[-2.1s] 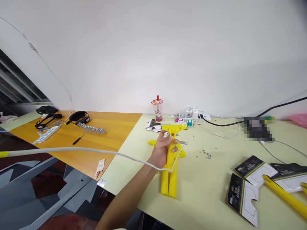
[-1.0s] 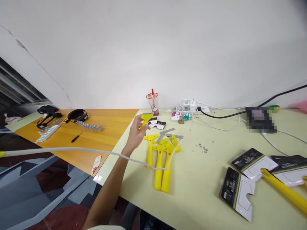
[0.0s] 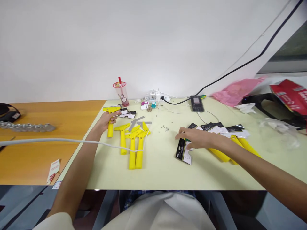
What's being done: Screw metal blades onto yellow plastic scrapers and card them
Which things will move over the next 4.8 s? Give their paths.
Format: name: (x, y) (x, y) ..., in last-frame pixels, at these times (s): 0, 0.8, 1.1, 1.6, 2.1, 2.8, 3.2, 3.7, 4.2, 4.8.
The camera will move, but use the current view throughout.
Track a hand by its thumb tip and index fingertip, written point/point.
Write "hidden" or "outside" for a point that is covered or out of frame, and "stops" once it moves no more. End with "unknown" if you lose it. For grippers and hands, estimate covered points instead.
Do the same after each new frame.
yellow scraper with fitted blade: (111, 120) (115, 107) (125, 93) (118, 90) (128, 91) (141, 95) (151, 106) (153, 116) (157, 124) (159, 110)
black and white packaging card: (184, 151) (189, 158) (184, 142) (152, 106) (154, 109) (152, 109) (147, 111) (152, 105) (152, 107) (150, 92)
green and yellow screwdriver: hidden (189, 141) (194, 130) (178, 100) (174, 108) (171, 110) (177, 104) (178, 98) (178, 98) (178, 93)
left hand: (122, 113)/(120, 112) (128, 101)/(126, 96) (134, 93)/(136, 80) (117, 73)/(125, 67) (106, 64)/(129, 70) (134, 72)/(147, 71) (161, 92)/(160, 100) (159, 105)/(158, 106) (156, 103)/(152, 109) (154, 95)/(153, 90)
right hand: (189, 148)/(177, 142) (189, 151)/(188, 146) (190, 137)/(190, 138) (168, 104)/(168, 107) (169, 111)/(169, 114) (163, 113)/(165, 115) (163, 106)/(167, 108) (165, 98)/(167, 100) (162, 100)/(168, 101) (161, 94)/(166, 89)

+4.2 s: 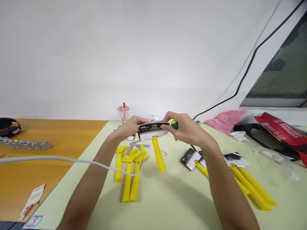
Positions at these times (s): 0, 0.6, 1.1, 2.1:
yellow scraper with fitted blade: (156, 147) (158, 134) (156, 130) (160, 116)
black and white packaging card: (153, 131) (151, 119) (154, 119) (154, 113)
left hand: (155, 128)/(152, 133) (154, 121)/(153, 117) (149, 122)/(148, 104) (154, 121)/(154, 110)
right hand: (161, 126)/(166, 126) (160, 120)/(164, 116) (154, 139)/(155, 133) (158, 122)/(164, 120)

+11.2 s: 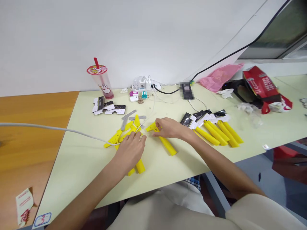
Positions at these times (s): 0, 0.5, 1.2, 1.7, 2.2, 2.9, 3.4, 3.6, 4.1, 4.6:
green and yellow screwdriver: hidden (185, 139) (181, 144) (178, 144) stops
yellow plastic scraper: (162, 138) (172, 129) (179, 131) stops
yellow plastic scraper: (120, 148) (123, 154) (134, 186) stops
yellow plastic scraper: (138, 163) (135, 150) (141, 168) stops
small yellow clamp plate: (137, 122) (137, 122) hidden hidden hidden (156, 133) (153, 138) (154, 137) (152, 133) (153, 129)
metal scraper blade: (138, 118) (138, 118) (146, 121) (151, 123) (157, 130) (168, 142) stops
left hand: (140, 143)/(142, 141) (151, 146)/(148, 149) (149, 127)/(146, 125) (142, 128)/(148, 121) unknown
right hand: (153, 134)/(157, 129) (168, 121)/(166, 124) (171, 121)/(169, 123) (167, 122)/(167, 123) (167, 120)/(167, 121) stops

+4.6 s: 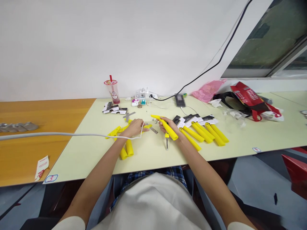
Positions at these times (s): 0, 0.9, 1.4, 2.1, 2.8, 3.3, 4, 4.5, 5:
yellow plastic scraper: (166, 127) (168, 131) (168, 133) (171, 127) (173, 129) stops
small yellow clamp plate: (147, 127) (153, 120) (153, 122) (159, 115) (158, 117) (159, 116) stops
metal scraper blade: (153, 130) (153, 130) (153, 130) (153, 130) (152, 128) (155, 111) (158, 111) (160, 112) (161, 112)
left hand: (151, 130)/(144, 127) (155, 118)/(156, 118) (158, 123)/(159, 123) (140, 100)/(155, 101) (151, 131)/(151, 128) (158, 112)/(157, 113) (161, 113)/(160, 113) (162, 113)/(161, 114) (164, 112)/(162, 115)
right hand: (159, 117)/(158, 119) (156, 118)/(159, 124) (155, 118)/(157, 127) (163, 115)/(165, 121) (162, 117)/(165, 122) stops

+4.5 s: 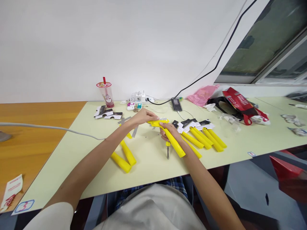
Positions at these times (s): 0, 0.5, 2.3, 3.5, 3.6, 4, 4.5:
yellow plastic scraper: (171, 137) (171, 137) (171, 138) (171, 139) (172, 138) (170, 130) (161, 126)
small yellow clamp plate: (158, 122) (160, 122) (160, 121) (161, 122) (162, 121) (162, 111) (155, 110)
metal scraper blade: (160, 119) (162, 119) (164, 118) (165, 119) (166, 117) (167, 103) (159, 101)
left hand: (160, 119)/(159, 120) (163, 118)/(160, 121) (161, 119)/(161, 119) (161, 120)/(161, 119) (162, 119)/(162, 119) (161, 109)/(161, 108) (155, 108)/(153, 106)
right hand: (158, 122)/(163, 131) (159, 121)/(163, 131) (159, 121)/(163, 130) (160, 121)/(165, 133) (160, 121)/(165, 134) (159, 113)/(163, 126) (153, 109)/(154, 122)

